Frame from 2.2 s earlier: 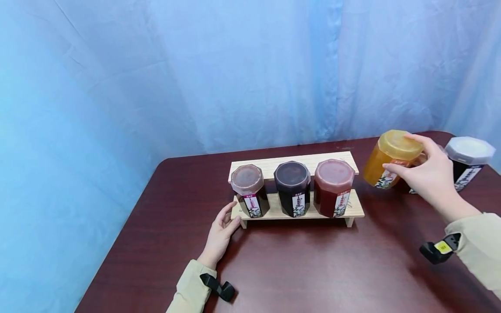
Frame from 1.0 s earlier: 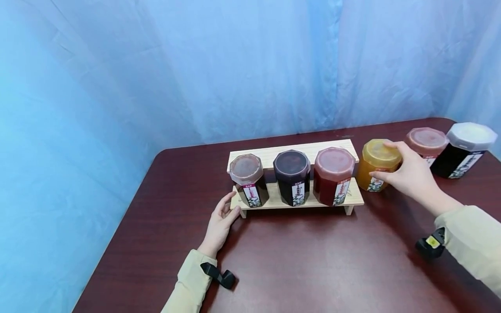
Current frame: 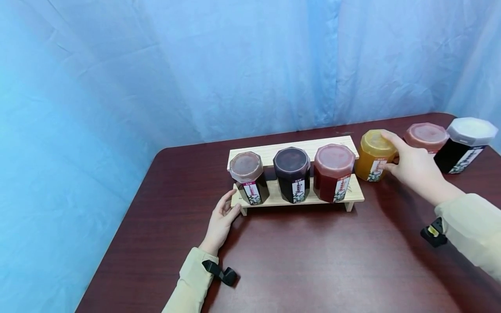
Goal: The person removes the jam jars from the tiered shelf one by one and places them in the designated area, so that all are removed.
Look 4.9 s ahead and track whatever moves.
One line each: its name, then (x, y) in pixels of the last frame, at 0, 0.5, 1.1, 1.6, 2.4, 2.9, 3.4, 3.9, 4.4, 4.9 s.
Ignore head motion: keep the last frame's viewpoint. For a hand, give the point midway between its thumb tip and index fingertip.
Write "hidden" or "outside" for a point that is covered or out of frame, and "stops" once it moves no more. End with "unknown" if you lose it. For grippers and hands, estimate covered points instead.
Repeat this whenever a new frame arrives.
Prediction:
right hand: (383, 148) (382, 147) (387, 151) (379, 154) (351, 162) (342, 168) stops

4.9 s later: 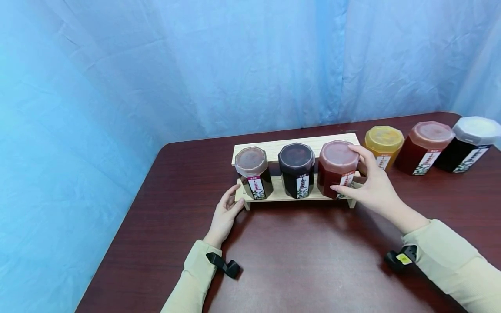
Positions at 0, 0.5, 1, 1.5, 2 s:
red jam jar: (337, 170) (343, 172) (356, 175) (368, 177) (389, 180)
right hand: (344, 167) (349, 171) (364, 174) (377, 177) (397, 177)

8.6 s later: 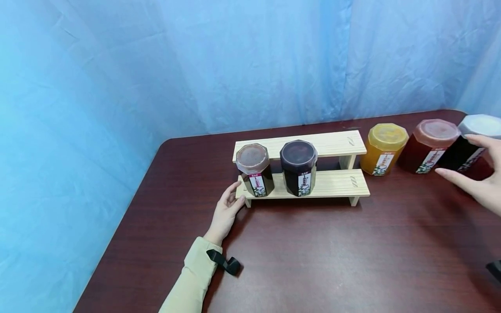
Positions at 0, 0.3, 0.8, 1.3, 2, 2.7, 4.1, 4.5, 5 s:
dark purple jam jar: (299, 168) (299, 168) (299, 168) (299, 168) (299, 168) (299, 168) (306, 171) (316, 174) (322, 176)

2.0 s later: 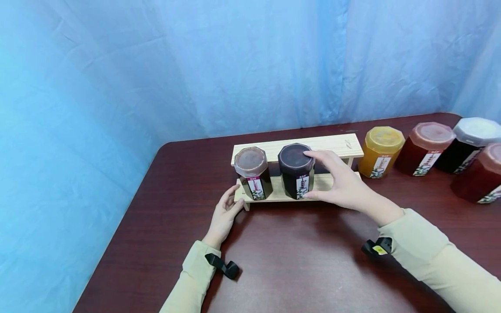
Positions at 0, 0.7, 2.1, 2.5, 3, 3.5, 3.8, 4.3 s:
dark purple jam jar: (297, 171) (297, 171) (304, 173) (314, 176) (321, 179) (322, 179) (324, 181) (343, 180)
right hand: (308, 174) (303, 172) (310, 174) (320, 178) (327, 180) (328, 180) (332, 182) (349, 183)

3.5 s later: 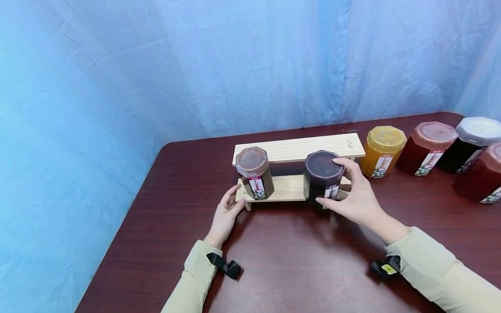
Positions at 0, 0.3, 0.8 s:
dark purple jam jar: (323, 179) (326, 181) (344, 180)
right hand: (329, 180) (333, 182) (351, 182)

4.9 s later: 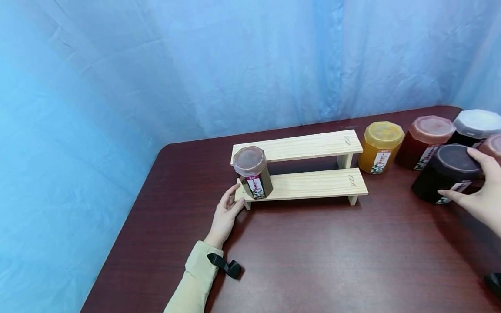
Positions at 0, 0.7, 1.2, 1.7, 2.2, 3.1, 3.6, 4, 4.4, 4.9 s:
right hand: (459, 167) (454, 157) (456, 156) (459, 160) (453, 163) (392, 184) (358, 183) (339, 177) (314, 177) (276, 173)

